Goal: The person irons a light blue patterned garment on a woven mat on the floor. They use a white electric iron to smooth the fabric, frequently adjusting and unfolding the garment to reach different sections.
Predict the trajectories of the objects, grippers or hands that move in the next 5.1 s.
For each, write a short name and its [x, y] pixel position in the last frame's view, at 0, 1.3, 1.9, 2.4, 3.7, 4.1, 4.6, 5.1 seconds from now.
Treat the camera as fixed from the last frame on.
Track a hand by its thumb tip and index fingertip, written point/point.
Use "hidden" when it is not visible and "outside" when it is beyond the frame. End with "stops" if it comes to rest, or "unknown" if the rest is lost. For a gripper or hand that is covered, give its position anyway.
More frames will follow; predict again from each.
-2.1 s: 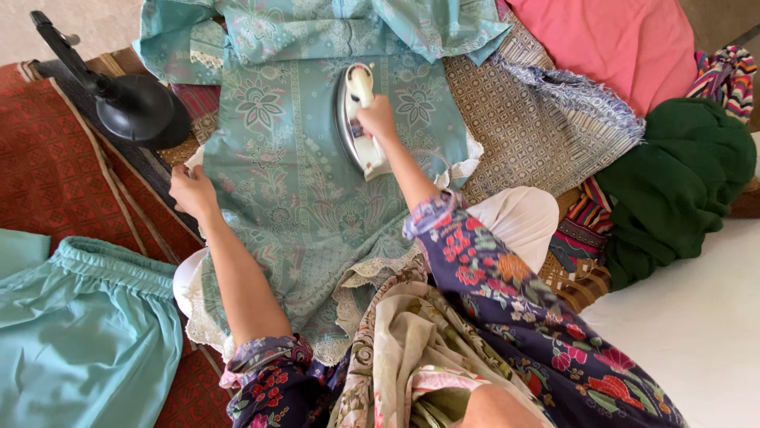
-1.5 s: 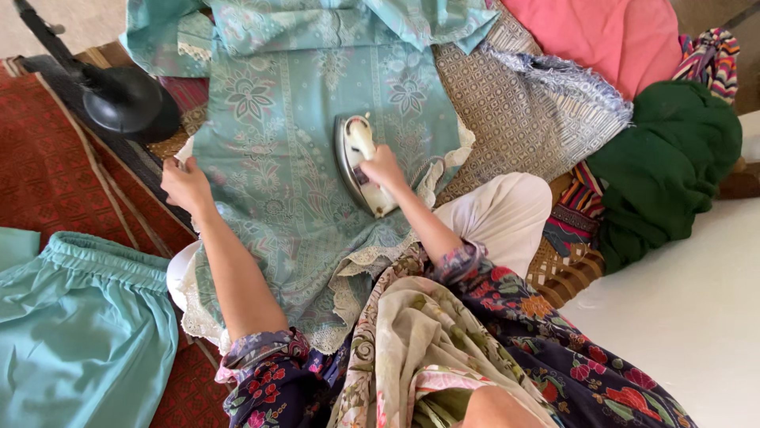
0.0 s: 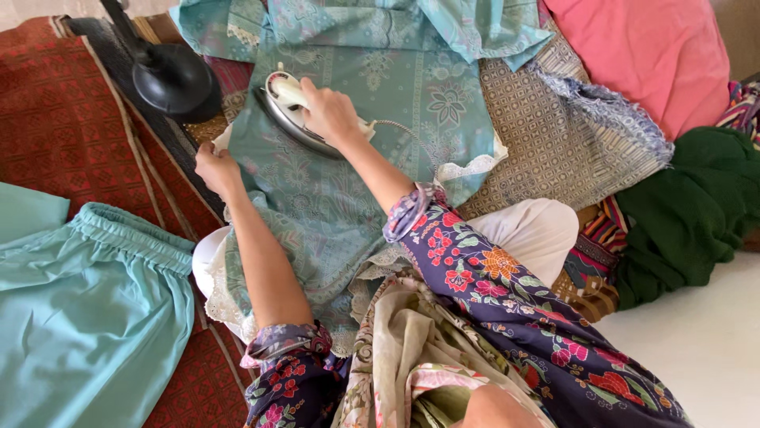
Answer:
white electric iron: [306, 114] [356, 104] [373, 175] [418, 88] [322, 106] [321, 117] [455, 124] [565, 120]
light blue patterned garment with lace trim: [347, 160] [343, 153] [344, 133] [346, 128] [356, 155] [356, 144] [342, 132] [343, 126]
left hand: [223, 151]/[211, 143] [220, 145]/[214, 148] [257, 136]/[236, 115] [361, 172]/[338, 138] [235, 149]/[211, 147] [229, 143]/[213, 141] [222, 145]/[207, 142] [221, 145]/[205, 145]
right hand: [305, 105]/[306, 87] [360, 96]/[358, 77] [354, 179]/[350, 163] [391, 79]/[392, 78] [317, 110]/[310, 98] [309, 116]/[304, 103] [427, 108]/[428, 109] [537, 101]/[539, 102]

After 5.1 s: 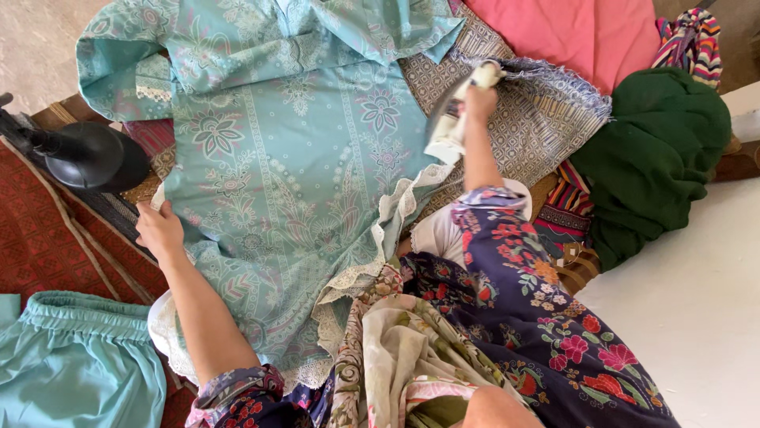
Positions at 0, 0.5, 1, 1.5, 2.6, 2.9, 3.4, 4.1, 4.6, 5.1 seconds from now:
white electric iron: [461, 113] [482, 116] stops
light blue patterned garment with lace trim: [287, 155] [283, 156] [290, 155] [289, 98] [295, 120] [293, 124] [292, 125] [286, 125] [292, 129] [294, 134]
left hand: [166, 203]/[150, 206] [170, 185]/[148, 178] [183, 139]/[168, 138] [144, 26]/[118, 3] [228, 216]/[202, 234] [210, 217]/[197, 231] [214, 219]/[193, 229] [208, 236]/[173, 218] [212, 229]/[187, 231] [189, 239]/[165, 235]
right hand: [471, 86]/[473, 87] [502, 85]/[510, 65] [409, 98]/[418, 93] outside [392, 175]/[404, 161] [426, 183]/[433, 164] [430, 194]/[442, 179] [426, 226]/[428, 203] [389, 191]/[371, 180] [432, 208]/[431, 209]

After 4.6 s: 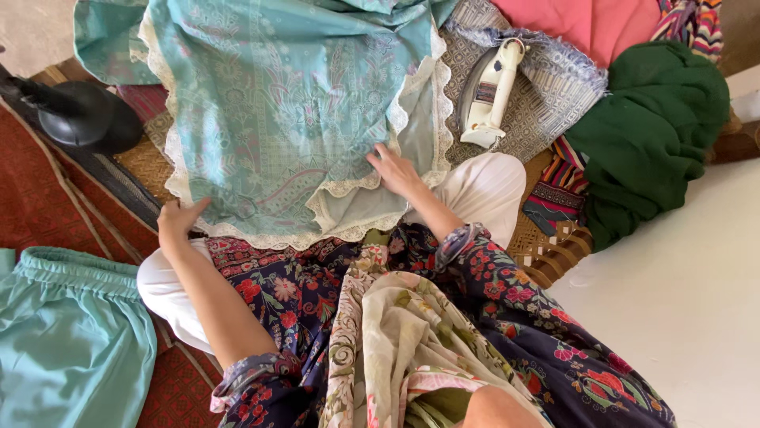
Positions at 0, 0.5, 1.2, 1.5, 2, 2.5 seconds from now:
white electric iron: [490, 94] [490, 94] [497, 97] [454, 110] [347, 103] [329, 137]
left hand: [206, 203]/[181, 204] [183, 212]/[158, 207] [338, 205]/[333, 199] [363, 234]/[362, 208] [367, 237]/[371, 221] [358, 240]/[363, 223]
right hand: [389, 170]/[372, 157] [433, 188]/[432, 189] [498, 73]/[499, 80] [451, 94]/[453, 98] [344, 96]/[358, 89] [342, 131]/[339, 121]

